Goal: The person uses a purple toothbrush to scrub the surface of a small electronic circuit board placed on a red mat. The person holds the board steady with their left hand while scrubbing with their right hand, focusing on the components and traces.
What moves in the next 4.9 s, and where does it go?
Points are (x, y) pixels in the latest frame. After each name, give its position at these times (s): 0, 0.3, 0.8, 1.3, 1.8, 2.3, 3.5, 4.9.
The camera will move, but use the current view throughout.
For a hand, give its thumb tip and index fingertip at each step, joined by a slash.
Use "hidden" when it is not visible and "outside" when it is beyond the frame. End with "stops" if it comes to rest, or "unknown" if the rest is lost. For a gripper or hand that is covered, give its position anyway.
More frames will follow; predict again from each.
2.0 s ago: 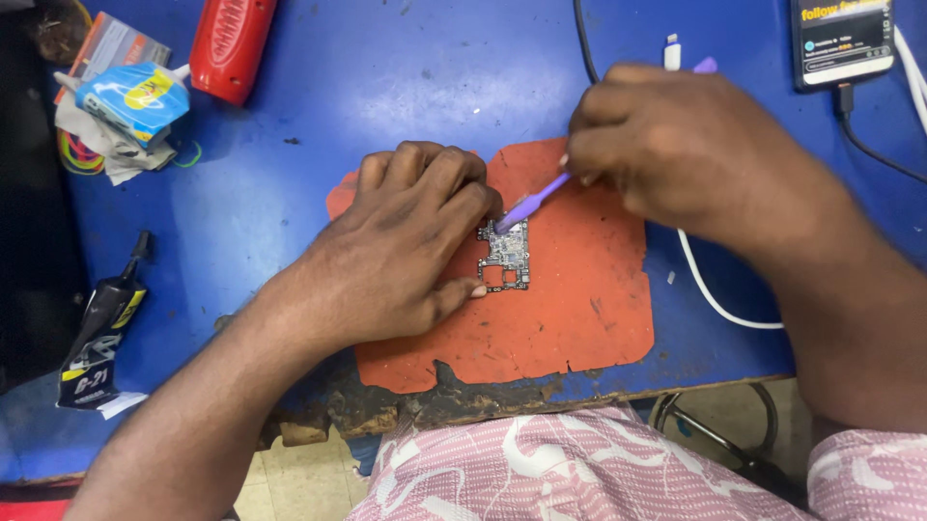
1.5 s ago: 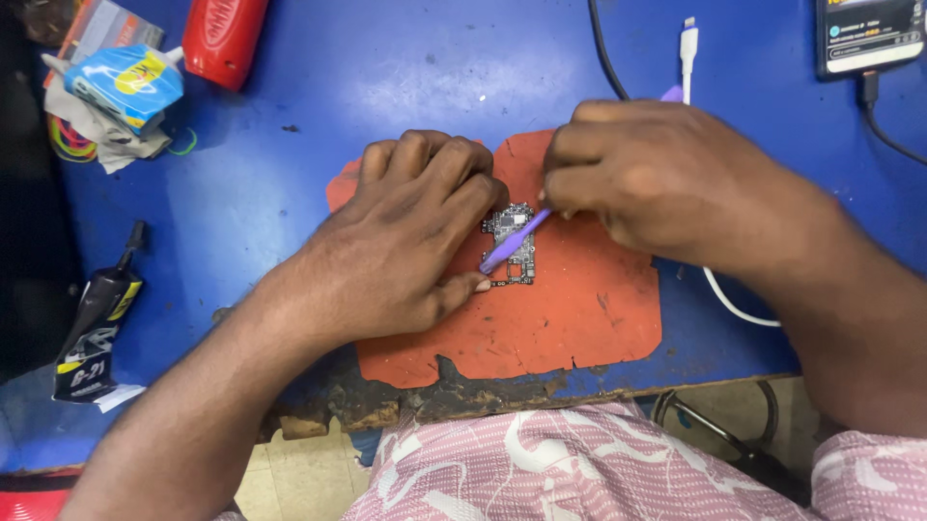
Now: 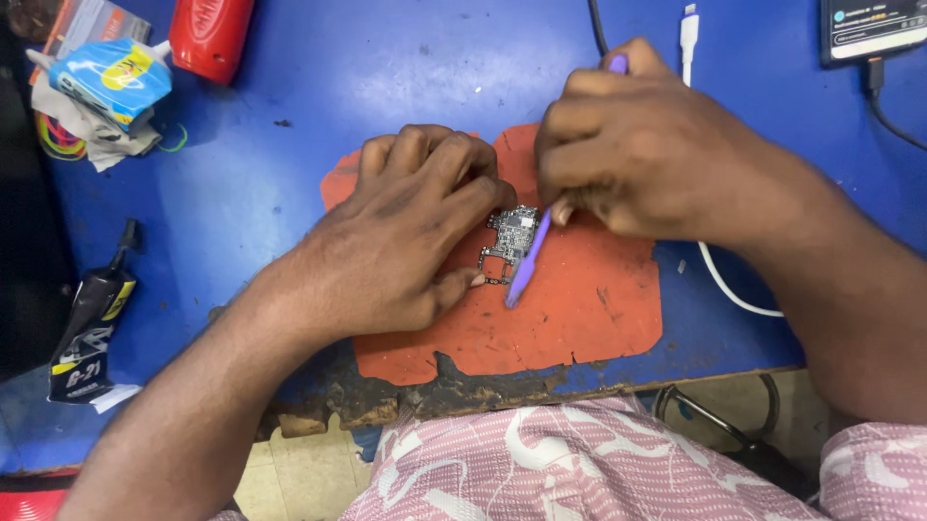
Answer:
purple toothbrush: (540, 234) (561, 192) (546, 203) (549, 185) (548, 183) (539, 203) (555, 166) (549, 193)
right hand: (580, 202)/(574, 203) (609, 158)/(593, 159) (591, 184)/(573, 173) (585, 161)/(578, 157) (581, 167)/(574, 160) (590, 179)/(568, 173) (589, 138)/(576, 129) (606, 168)/(579, 161)

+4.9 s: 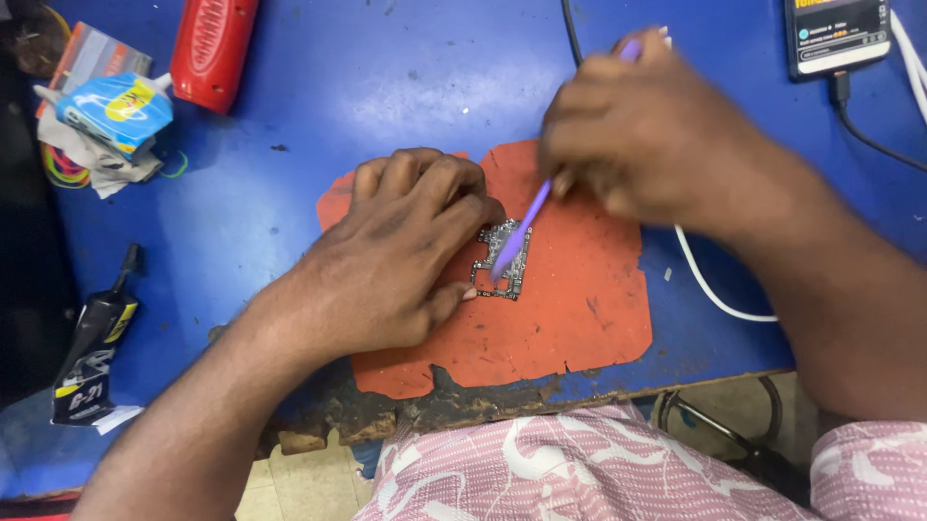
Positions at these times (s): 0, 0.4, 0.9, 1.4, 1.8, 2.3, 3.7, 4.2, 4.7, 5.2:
purple toothbrush: (536, 205) (531, 225) (556, 183) (531, 211) (524, 213) (533, 186) (529, 206) (543, 180) (552, 191) (543, 211)
right hand: (589, 181)/(563, 175) (573, 192)/(551, 191) (594, 154)/(583, 155) (575, 182)/(567, 183) (578, 181)/(560, 181) (587, 157)/(571, 168) (586, 184)/(570, 181) (597, 151)/(580, 159) (605, 164)/(585, 164) (594, 179)/(579, 184)

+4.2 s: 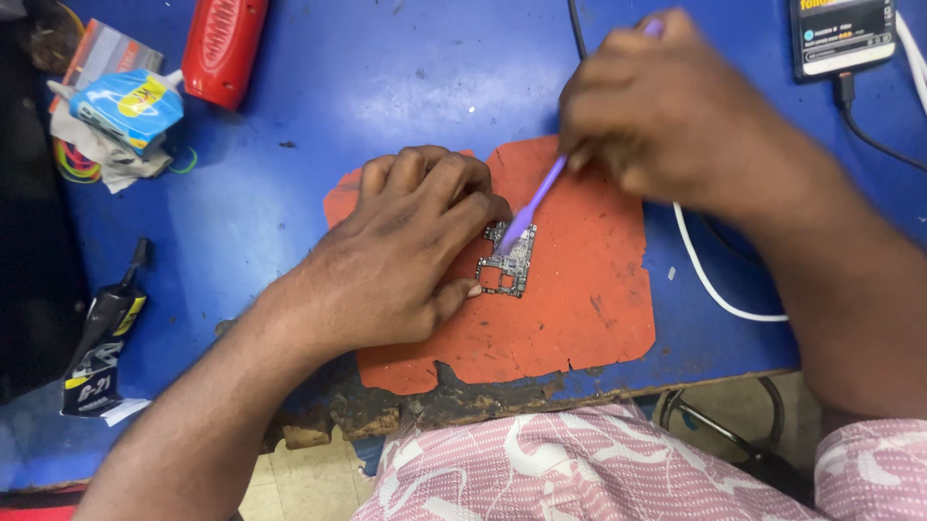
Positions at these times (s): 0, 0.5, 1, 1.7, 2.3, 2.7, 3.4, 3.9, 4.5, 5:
purple toothbrush: (549, 179) (558, 190) (548, 210) (532, 206) (530, 207) (532, 204) (547, 182) (543, 199) (556, 178) (552, 210)
right hand: (602, 151)/(586, 159) (611, 164)/(591, 164) (600, 179)/(585, 184) (577, 174)/(573, 181) (591, 166)/(572, 174) (589, 175)/(568, 182) (619, 159)/(584, 167) (609, 170)/(585, 173) (620, 151)/(591, 152) (611, 178)/(587, 187)

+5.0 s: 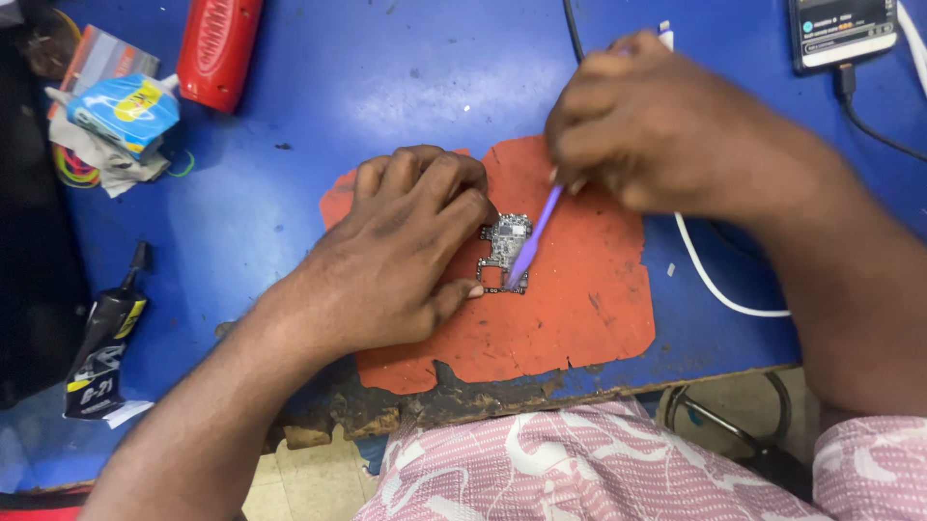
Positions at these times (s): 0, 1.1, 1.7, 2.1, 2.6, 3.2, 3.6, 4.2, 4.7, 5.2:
purple toothbrush: (549, 208) (553, 199) (531, 215) (537, 187) (533, 186) (548, 169) (534, 187) (552, 164) (527, 202) (552, 164)
right hand: (608, 175)/(583, 185) (618, 176)/(588, 180) (582, 182)/(566, 187) (609, 165)/(576, 169) (605, 159)/(576, 167) (608, 136)/(583, 141) (608, 158)/(571, 164) (609, 123)/(587, 130) (587, 169)/(565, 177) (605, 125)/(591, 133)

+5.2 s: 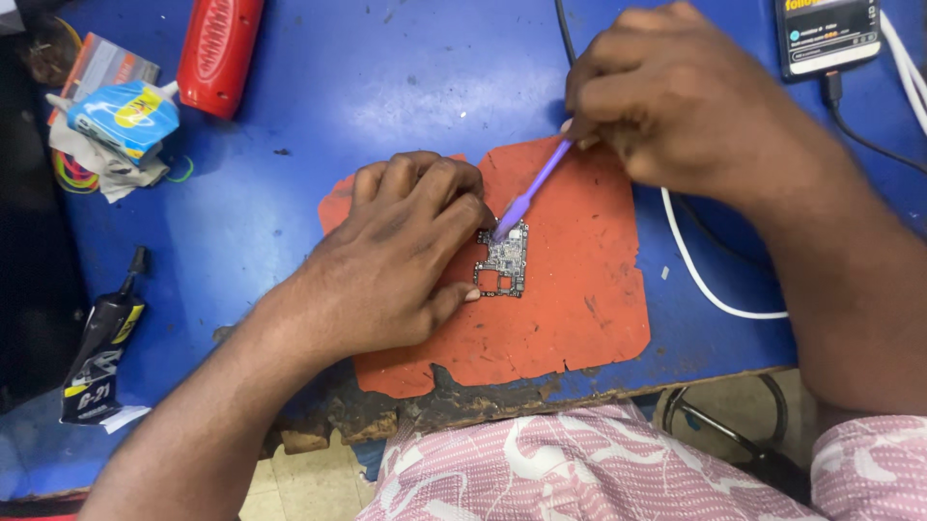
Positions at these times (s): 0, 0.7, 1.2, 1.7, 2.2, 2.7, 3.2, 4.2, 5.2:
purple toothbrush: (549, 168) (546, 178) (543, 196) (526, 222) (552, 184) (536, 226) (548, 207) (561, 179) (537, 190)
left hand: (469, 296)/(482, 224) (464, 296)/(481, 226) (478, 309)/(484, 215) (476, 295)/(491, 219) (481, 306)/(489, 218) stops
right hand: (600, 130)/(587, 138) (611, 163)/(585, 157) (564, 191)/(577, 155) (553, 200)/(569, 171) (571, 163)/(581, 137) (565, 205)/(571, 181) (571, 183)/(575, 159) (579, 159)/(591, 132) (571, 162)/(567, 149)

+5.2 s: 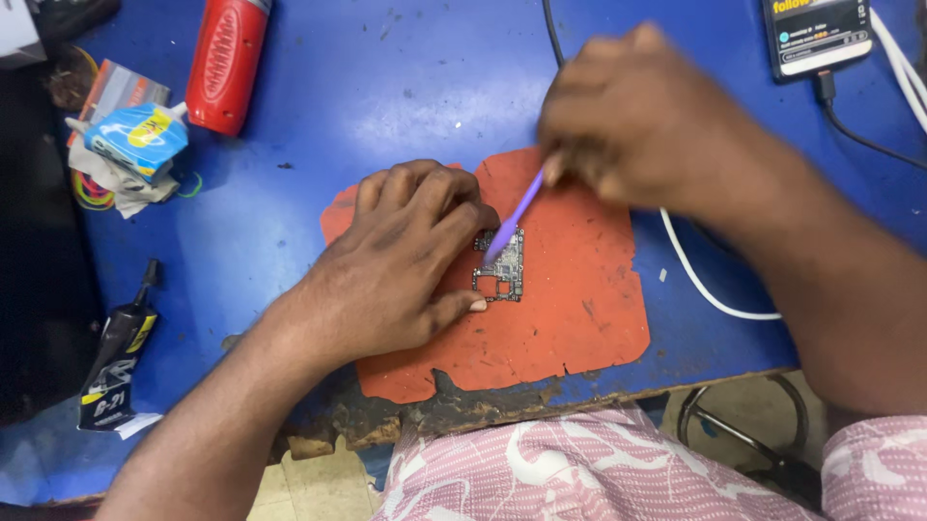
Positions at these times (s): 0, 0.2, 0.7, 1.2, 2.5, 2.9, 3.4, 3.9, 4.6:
purple toothbrush: (530, 194) (539, 184) (520, 225) (545, 176) (542, 187) (524, 225) (550, 184) (533, 230) (531, 238)
right hand: (563, 166)/(559, 153) (563, 162)/(565, 137) (556, 195)/(545, 184) (568, 150)/(570, 125) (572, 158)/(561, 138) (562, 196)/(540, 185) (570, 162)/(569, 133) (569, 209)/(553, 191) (563, 216)/(556, 203)

